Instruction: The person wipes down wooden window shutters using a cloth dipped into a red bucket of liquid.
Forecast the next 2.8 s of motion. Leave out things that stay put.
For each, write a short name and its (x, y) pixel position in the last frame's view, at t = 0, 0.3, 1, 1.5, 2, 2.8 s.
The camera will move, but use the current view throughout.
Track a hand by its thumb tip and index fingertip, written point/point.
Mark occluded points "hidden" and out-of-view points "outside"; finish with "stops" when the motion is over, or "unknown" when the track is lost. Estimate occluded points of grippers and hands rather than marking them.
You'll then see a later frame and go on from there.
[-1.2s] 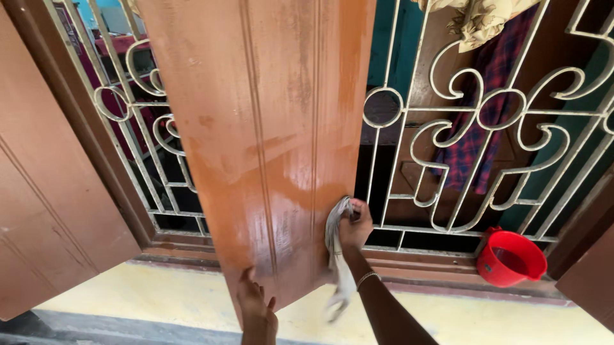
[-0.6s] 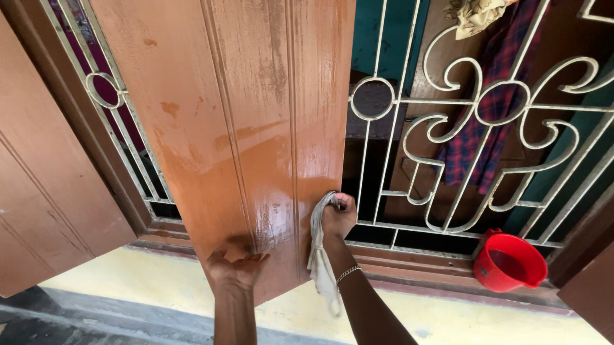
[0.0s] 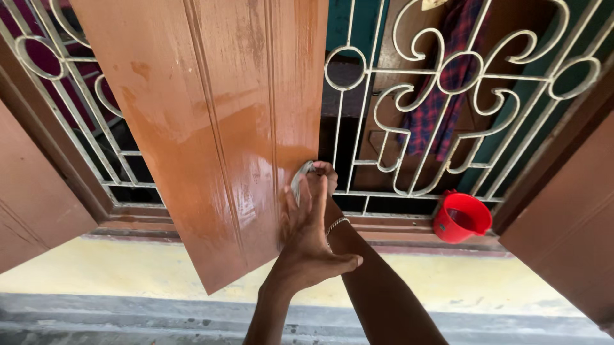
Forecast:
grey wiping cloth: (299, 182) (298, 192) (349, 254) outside (464, 328) (319, 217)
left hand: (358, 260)/(313, 176) (343, 281)/(296, 183) (353, 317)/(330, 245) outside/(502, 312) (462, 298)/(458, 252) (141, 177)/(127, 164)
right hand: (310, 176)/(313, 171) (309, 177)/(312, 170) (349, 243)/(355, 240) (464, 293)/(445, 277) (492, 313)/(493, 319) (330, 145)/(335, 137)

